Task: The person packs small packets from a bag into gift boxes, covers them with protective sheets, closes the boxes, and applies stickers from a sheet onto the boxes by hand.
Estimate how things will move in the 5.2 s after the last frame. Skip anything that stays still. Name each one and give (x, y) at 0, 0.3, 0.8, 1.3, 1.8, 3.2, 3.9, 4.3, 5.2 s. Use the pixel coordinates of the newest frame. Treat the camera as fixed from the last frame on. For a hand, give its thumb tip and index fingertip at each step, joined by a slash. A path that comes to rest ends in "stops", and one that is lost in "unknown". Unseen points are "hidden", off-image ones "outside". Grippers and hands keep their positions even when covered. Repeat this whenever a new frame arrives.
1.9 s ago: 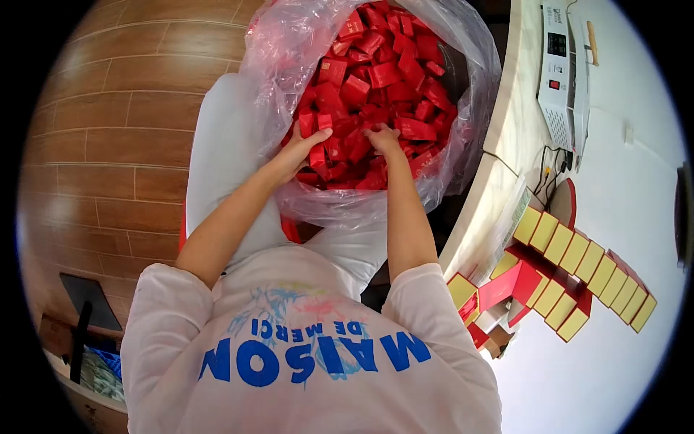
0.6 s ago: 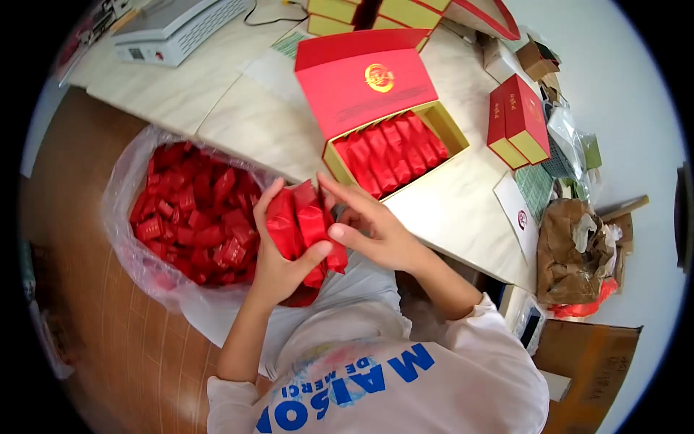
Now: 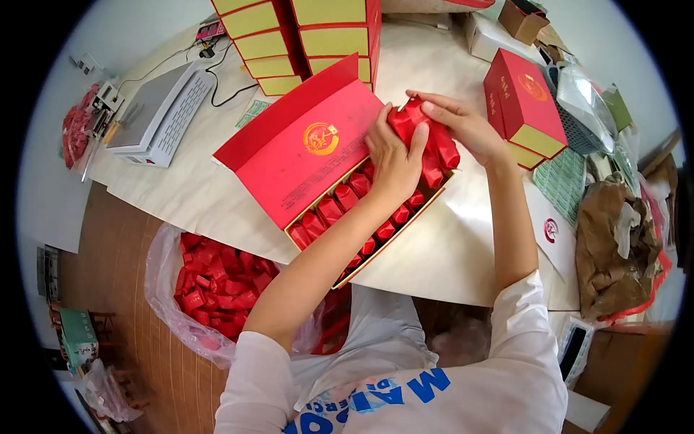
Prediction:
red and gold gift box: (356, 199) (356, 199) (356, 199) (350, 207) (350, 216) (364, 211) stops
bunch of red packets: (425, 141) (422, 172) (427, 178) (403, 208) (394, 196) hidden hidden hidden hidden
bunch of red packets: hidden hidden hidden hidden hidden hidden (239, 343) (241, 332) (251, 326)
left hand: (427, 127)/(383, 105) (402, 138)/(380, 141) (405, 142)/(390, 147) (400, 162)/(393, 138) (320, 261)/(298, 235) (260, 328)/(256, 326) (244, 328)/(248, 325) (238, 326)/(242, 319) (252, 353)/(256, 247)
right hand: (424, 102)/(410, 96) (406, 127)/(398, 134) (408, 137)/(402, 146) (404, 155)/(413, 160) (381, 167)/(405, 162) (279, 304)/(269, 297) (261, 295)/(259, 286) (256, 299)/(256, 299) (286, 285)/(288, 231)

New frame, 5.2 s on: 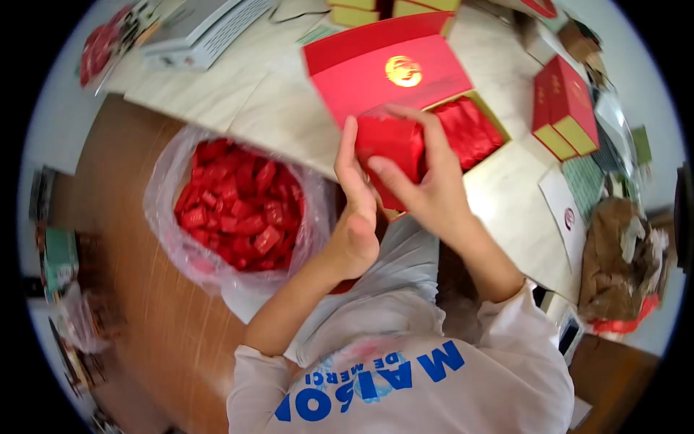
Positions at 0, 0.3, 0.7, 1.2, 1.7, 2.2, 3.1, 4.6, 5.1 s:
bunch of red packets: (388, 157) (568, 92) (525, 70) (503, 71) (508, 93) (495, 128) (495, 128) (495, 128) hidden
translucent protective sheet with logo: (564, 213) (564, 213) (564, 213) (564, 213) (564, 213) (564, 213) (559, 195) (561, 155) (416, 155)
left hand: (339, 222)/(347, 120) (483, 109)/(488, 94) (480, 119)/(481, 122) (474, 121)/(475, 122) (473, 117)/(472, 114) (459, 90)/(461, 83) unknown
right hand: (371, 166)/(393, 110) (530, 79)/(554, 58) (499, 77)/(511, 56) (485, 94)/(491, 79) (484, 106)/(492, 103) (459, 105)/(474, 73) (552, 198)/(562, 187) (550, 199)/(551, 188) (435, 187)/(420, 165)

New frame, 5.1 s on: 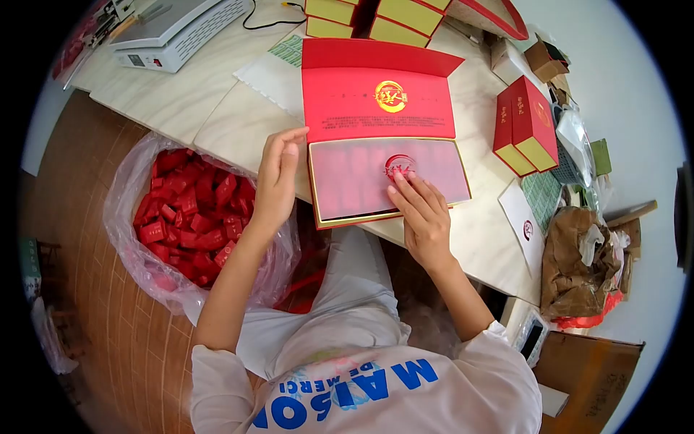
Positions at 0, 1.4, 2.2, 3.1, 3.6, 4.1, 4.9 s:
red and gold gift box: (387, 171) (389, 168) (389, 180) (379, 189) stops
sheet of white QR stickers: hidden hidden (368, 95) (340, 101) (345, 100) (341, 119) (342, 113)
left hand: (294, 143)/(304, 131) (279, 79)/(307, 69) (364, 224)/(385, 169) (312, 87)/(293, 80) (321, 102)/(312, 86) (318, 102)/(317, 98) (309, 87)/(308, 88)
right hand: (406, 207)/(393, 187) (510, 180)/(507, 158) (413, 96)/(412, 84) (362, 111)/(374, 108) (359, 113)/(372, 110) (334, 87)/(330, 82) (329, 83)/(327, 78)

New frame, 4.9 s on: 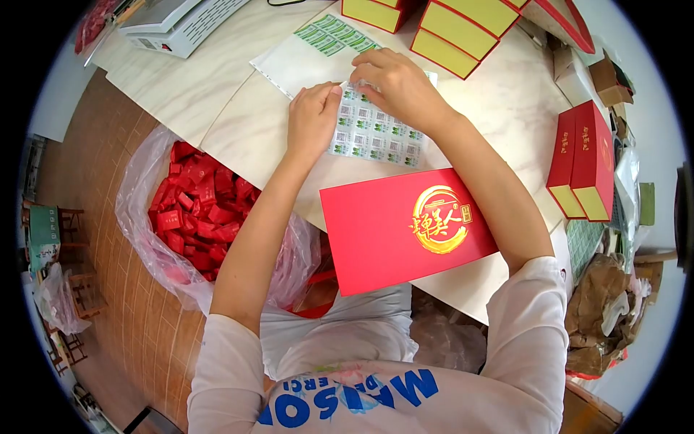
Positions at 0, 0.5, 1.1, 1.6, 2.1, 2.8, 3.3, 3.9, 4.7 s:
red and gold gift box: (408, 229) (408, 229) (419, 233) (418, 237) (414, 237) (412, 236) (415, 237) (420, 231) (441, 214)
white QR sticker: (356, 87) (371, 62) (354, 209) (342, 225) (340, 225) (339, 224) (341, 222) (354, 244) hidden
left hand: (338, 88)/(337, 87) (338, 92)/(336, 70) (341, 229)/(331, 190) (322, 240)/(332, 211) (319, 235)/(334, 211) (330, 236)/(332, 209) (354, 220)/(357, 203) (290, 230)/(319, 212) (294, 96)/(292, 75)
right hand: (362, 87)/(360, 80) (385, 53)/(385, 53) (367, 200)/(370, 176) (358, 223)/(360, 197) (355, 225)/(359, 198) (355, 227)/(352, 200) (401, 218)/(394, 198) (387, 294)/(409, 283) (524, 142)/(539, 117)

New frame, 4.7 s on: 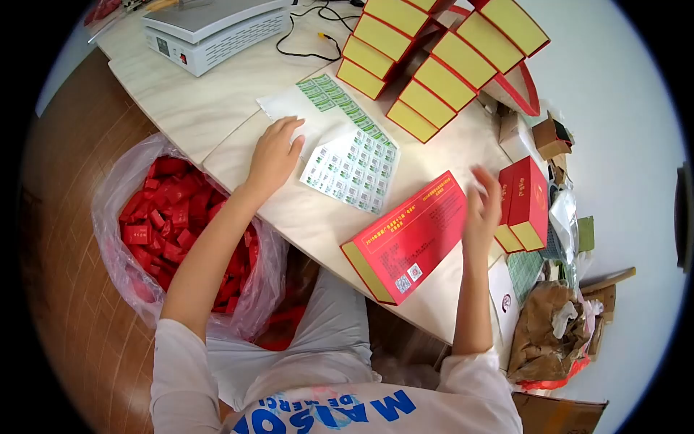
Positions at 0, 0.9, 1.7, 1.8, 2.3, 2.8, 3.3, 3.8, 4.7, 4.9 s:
green QR sticker: hidden (334, 101) (348, 78) (351, 92) (380, 251) (438, 259) (433, 256) stops
left hand: (301, 139)/(301, 122) (318, 129)/(322, 116) (283, 136)/(290, 130) (282, 147)/(295, 146) (361, 247)/(368, 246) (402, 293)/(408, 276) (403, 293)/(406, 276) unknown
right hand: (469, 185)/(480, 168) (322, 106)/(326, 102) (357, 83)/(357, 81) (343, 118)/(344, 109) (389, 244)/(397, 225) (438, 256)/(439, 249) (432, 259)/(434, 247) (429, 263)/(434, 247) (429, 263)/(446, 238) (410, 297)/(420, 259)

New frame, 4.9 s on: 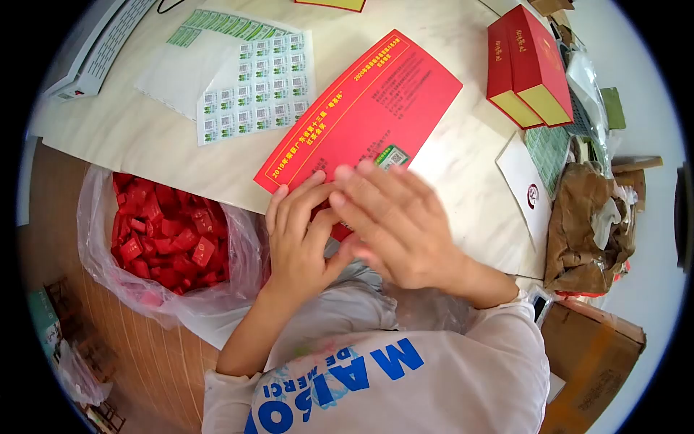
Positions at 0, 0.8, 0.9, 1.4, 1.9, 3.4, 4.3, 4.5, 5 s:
red and gold gift box: (360, 128) (401, 154) (417, 159) hidden hidden hidden hidden hidden hidden
green QR sticker: (391, 159) (444, 189) (466, 195) hidden hidden hidden hidden hidden hidden
red and gold gift box: (541, 66) (541, 66) (541, 66) (541, 66) (541, 66) (341, 122) (304, 146) (319, 142) (345, 158)
left hand: (354, 230)/(346, 204) (349, 254)/(333, 196) (367, 277)/(359, 212) (342, 188)/(340, 151) (338, 188)/(339, 158) (304, 231)/(283, 164) (196, 193)/(193, 169) (200, 201)/(190, 175) (161, 208)/(161, 174)
right hand: (351, 247)/(348, 183) (443, 235)/(432, 197) (473, 240)/(457, 200) unknown

